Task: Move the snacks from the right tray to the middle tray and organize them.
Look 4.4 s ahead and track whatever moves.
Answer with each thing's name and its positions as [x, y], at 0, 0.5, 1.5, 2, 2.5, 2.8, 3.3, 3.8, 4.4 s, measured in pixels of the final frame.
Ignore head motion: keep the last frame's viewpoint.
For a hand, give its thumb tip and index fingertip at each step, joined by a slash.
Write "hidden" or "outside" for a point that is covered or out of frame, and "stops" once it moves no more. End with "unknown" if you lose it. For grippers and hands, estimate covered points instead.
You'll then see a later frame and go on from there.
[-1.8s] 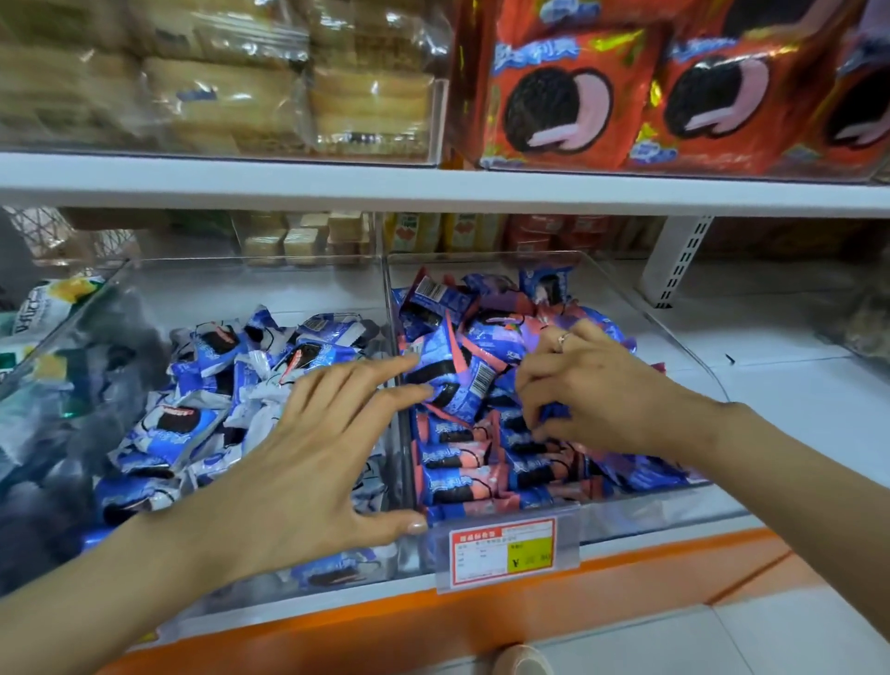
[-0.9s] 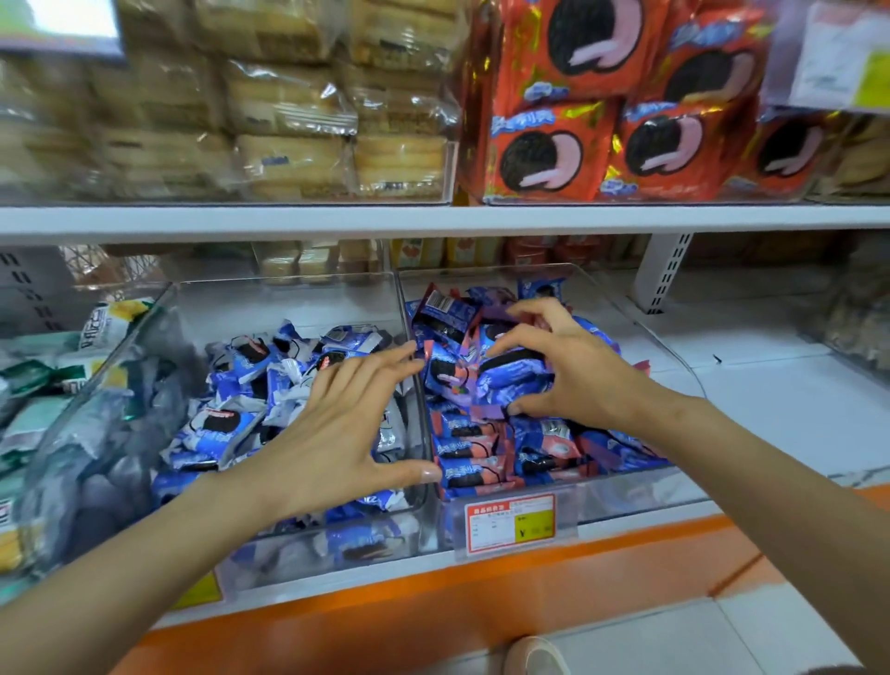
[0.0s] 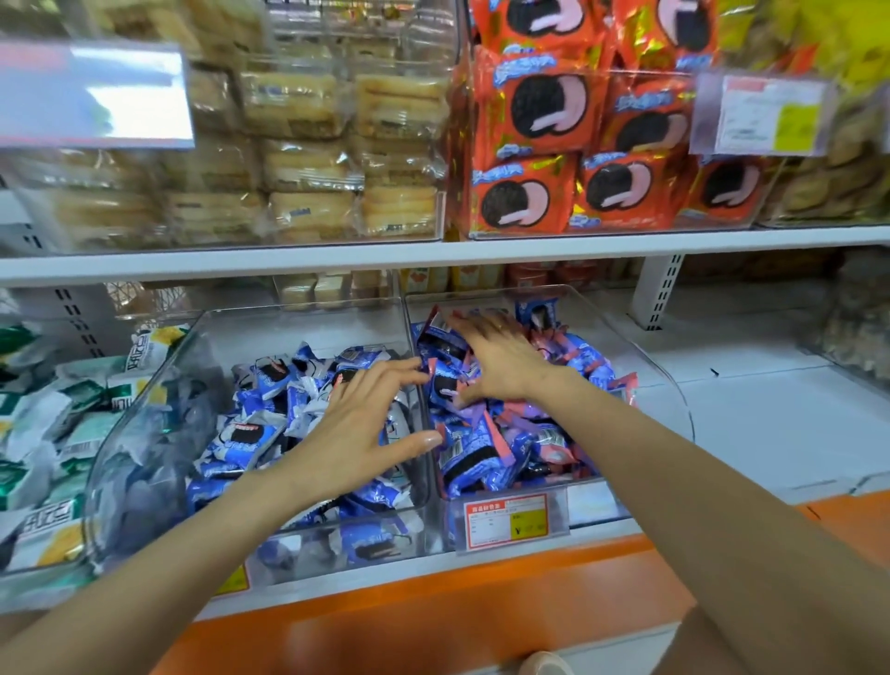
purple and pink cookie packet: hidden hidden [561, 378] [563, 436] stops
blue and pink packet with barcode: hidden hidden hidden [517, 372] [578, 363] [583, 368] [584, 367] [582, 368] [595, 354]
left hand: [442, 435]/[439, 377] [440, 436]/[435, 374] [439, 438]/[434, 373] [435, 429]/[437, 374] [479, 405]/[483, 380] [491, 338]/[490, 300] [478, 335]/[478, 302] [519, 367]/[498, 347] [482, 308]/[483, 273]
right hand: [452, 403]/[447, 313] [442, 414]/[428, 361] [546, 392]/[530, 342] [516, 410]/[485, 345] [571, 358]/[574, 342] [574, 372]/[573, 350] [578, 364]/[575, 342] [573, 365]/[574, 344] [589, 344]/[592, 323]

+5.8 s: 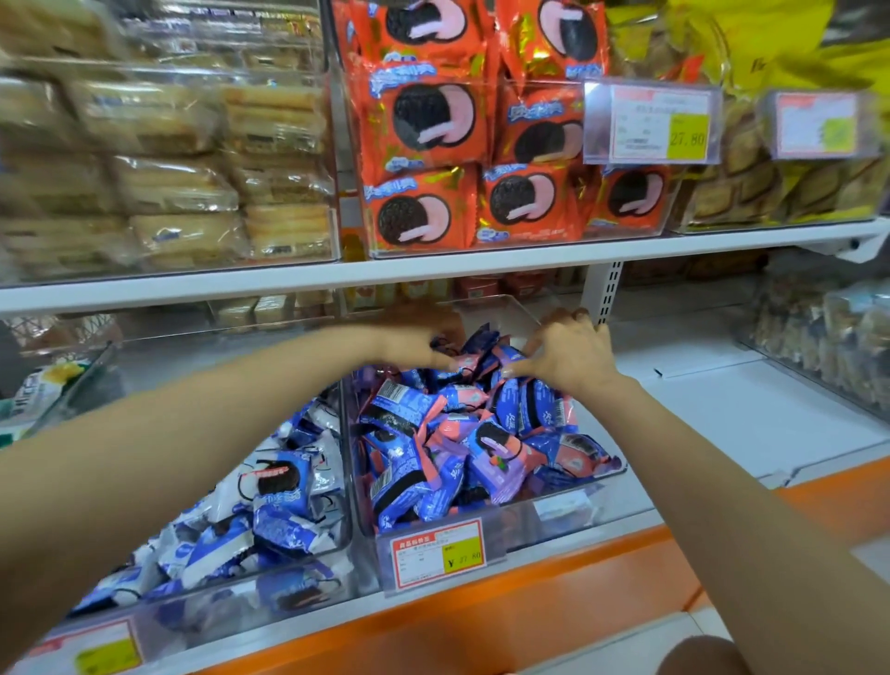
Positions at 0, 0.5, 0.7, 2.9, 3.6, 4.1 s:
blue and white cookie packet: [481, 341] [481, 341] [481, 341] [568, 315] [566, 318] [559, 315]
blue and pink cookie packet: hidden [516, 336] [502, 408] stops
left hand: [459, 365]/[462, 342] [435, 387]/[448, 375] [436, 383]/[448, 373] [499, 359]/[497, 356] [502, 374]/[497, 366] [485, 380]/[525, 365]
right hand: [497, 363]/[528, 355] [533, 322]/[532, 314] [519, 410]/[501, 389] [560, 322]/[578, 319] [555, 325]/[575, 325] [548, 323]/[566, 323]

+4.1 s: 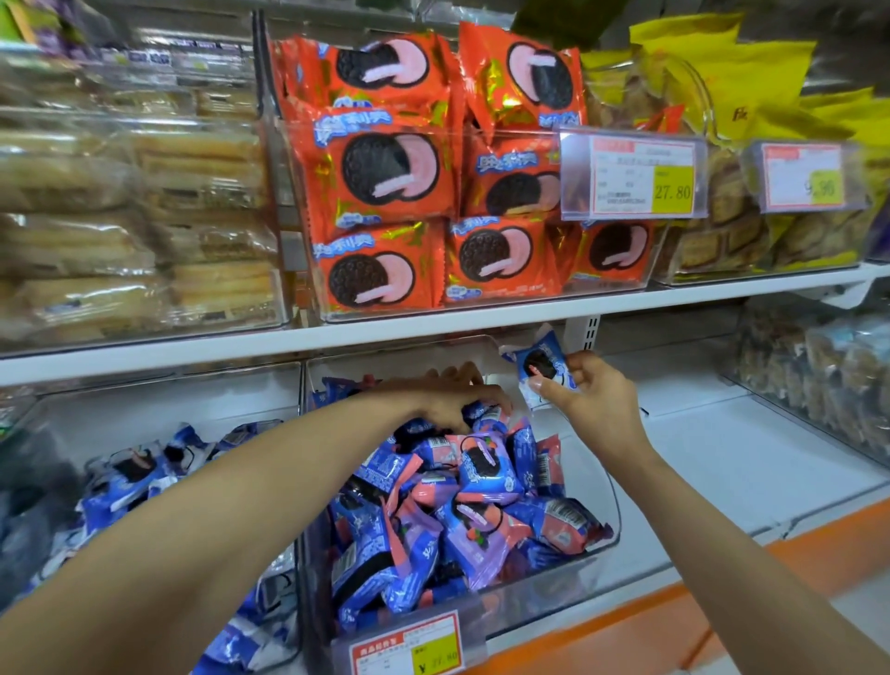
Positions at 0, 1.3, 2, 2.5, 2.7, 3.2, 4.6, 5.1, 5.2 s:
blue and white cookie packet: [541, 365] [535, 368] [525, 368] [338, 397] [217, 401] [176, 436] [233, 440] stops
blue and pink cookie packet: [483, 413] [474, 373] hidden hidden hidden hidden hidden hidden hidden
left hand: [464, 429]/[506, 412] [464, 386]/[466, 359] [432, 394]/[413, 361] [331, 400]/[310, 392] [227, 406]/[191, 422] [194, 434]/[160, 443] [239, 440]/[217, 450] [240, 441]/[223, 443] [239, 442]/[222, 444]
right hand: [529, 373]/[549, 372] [525, 375]/[544, 370] [514, 378]/[529, 357] [412, 390]/[409, 367] [382, 406]/[382, 380] [364, 398]/[370, 397] [427, 401]/[411, 352] [347, 443]/[333, 383] [349, 438]/[346, 394]

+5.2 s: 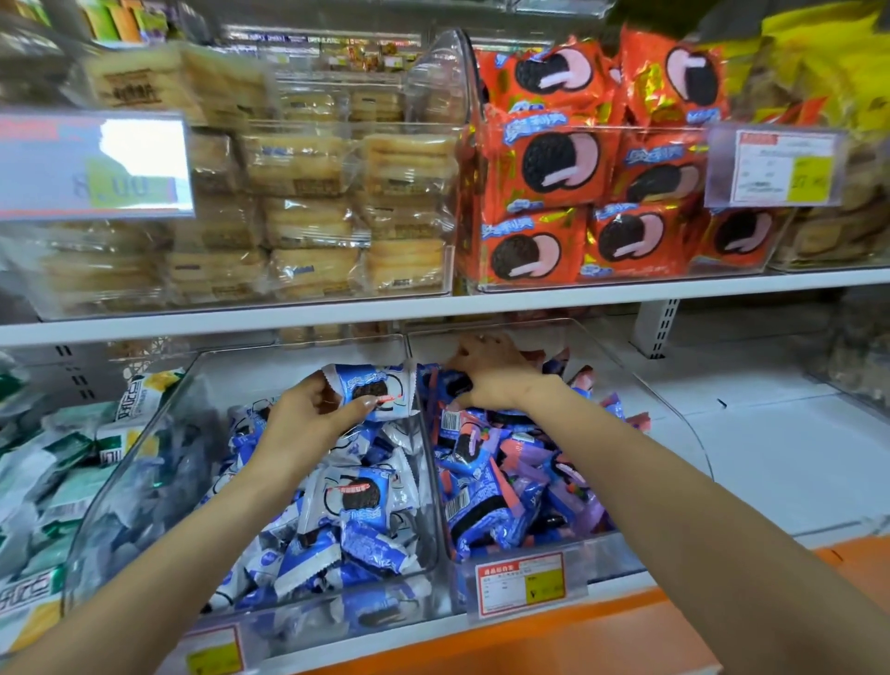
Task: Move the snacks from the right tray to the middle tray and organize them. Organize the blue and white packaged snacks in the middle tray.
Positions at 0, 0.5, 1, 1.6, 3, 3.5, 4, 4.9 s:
blue and white cookie packet: [371, 391] [349, 393] [282, 398] [262, 434] [282, 442] [287, 409] [301, 413] [292, 416]
left hand: [372, 396]/[353, 398] [353, 395]/[346, 391] [281, 392]/[248, 400] [184, 428]/[175, 405] [206, 547]/[208, 511] unknown
right hand: [447, 404]/[440, 365] [474, 392]/[472, 370] [433, 378]/[427, 364] [314, 516]/[297, 463] [286, 470]/[287, 411] [292, 415]/[283, 372] [307, 416]/[296, 383] [301, 415]/[290, 385]

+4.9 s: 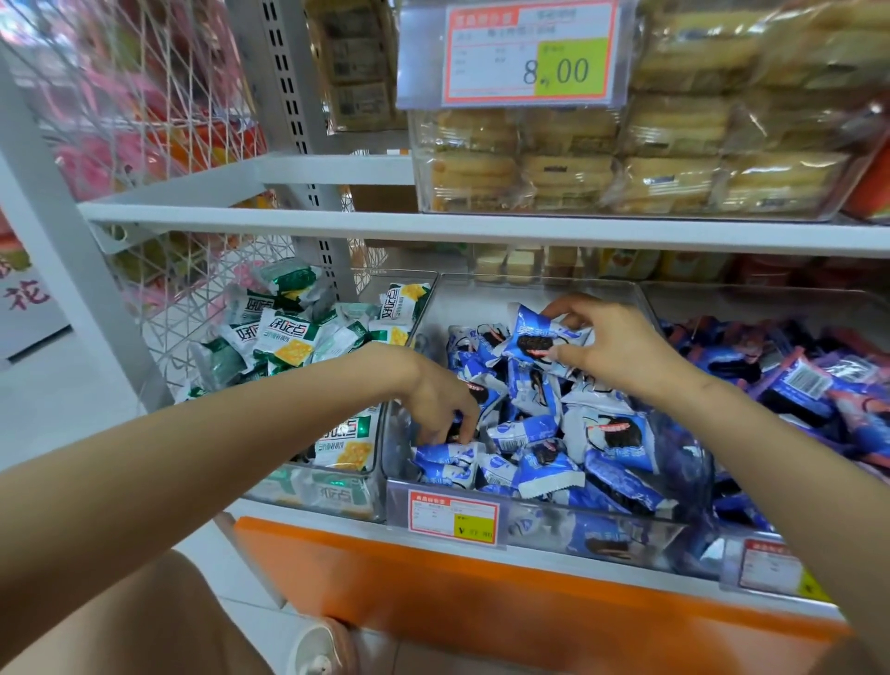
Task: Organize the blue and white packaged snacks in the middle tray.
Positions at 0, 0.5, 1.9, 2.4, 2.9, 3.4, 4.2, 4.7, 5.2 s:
blue and white cookie packet: [542, 341] [515, 345] [386, 318] [378, 291] [360, 299] [369, 302] [341, 307] [343, 305] [360, 299]
blue and white cookie packet: hidden hidden [520, 317] [511, 338] hidden hidden hidden hidden hidden
blue and white packet with black stripe: hidden hidden hidden hidden [486, 374] [498, 433] stops
blue and white cookie packet: hidden hidden hidden hidden hidden hidden [480, 351] [471, 337] [506, 308]
left hand: [433, 436]/[462, 437] [491, 363]/[475, 315] [380, 307]/[369, 305] [371, 285]/[347, 286] [347, 293]/[339, 293] [362, 296]/[352, 297] [335, 297]/[323, 294] [336, 296]/[324, 292] [352, 294]/[346, 293]
right hand: [547, 342]/[538, 312] [513, 370]/[513, 331] [519, 311]/[531, 284] [517, 337]/[505, 325] [492, 387]/[497, 362] [502, 434]/[496, 409] [483, 363]/[468, 334] [483, 330]/[481, 331] [520, 294]/[524, 292]

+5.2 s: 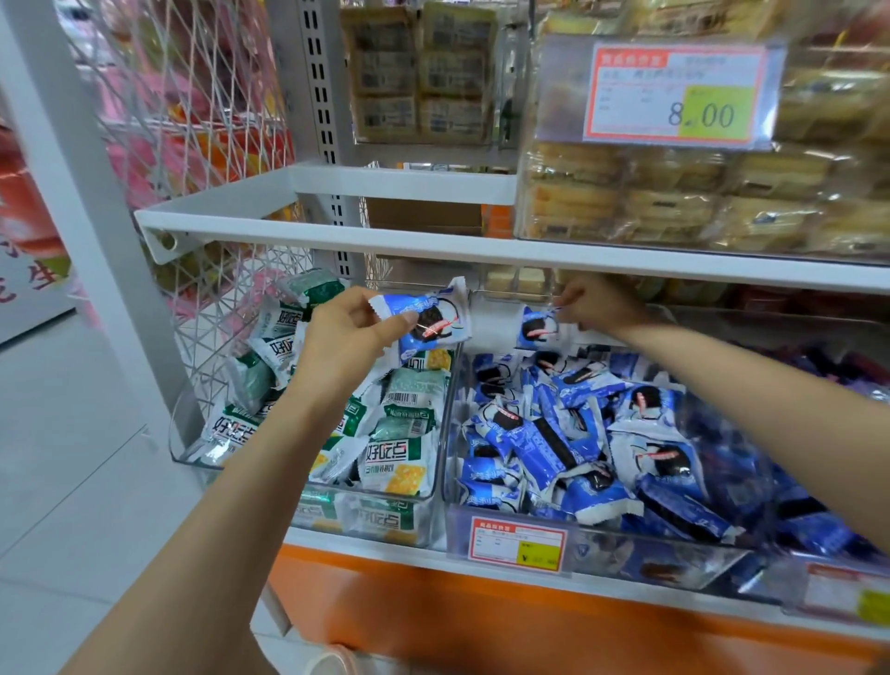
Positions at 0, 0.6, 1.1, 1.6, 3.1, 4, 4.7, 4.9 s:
blue and white cookie packet: [426, 319] [578, 343] [676, 346] [677, 343] [702, 335] stops
left hand: [414, 312]/[405, 312] [565, 338]/[550, 328] [493, 401]/[501, 381] [488, 390]/[496, 380] [488, 401]/[488, 388] [492, 410]/[502, 400] [500, 391]/[482, 365] [495, 403]/[482, 378]
right hand: [555, 314]/[558, 311] [581, 346]/[583, 327] [681, 345]/[709, 348] [679, 341]/[690, 322] [708, 330]/[727, 314] [705, 328]/[717, 308] stops

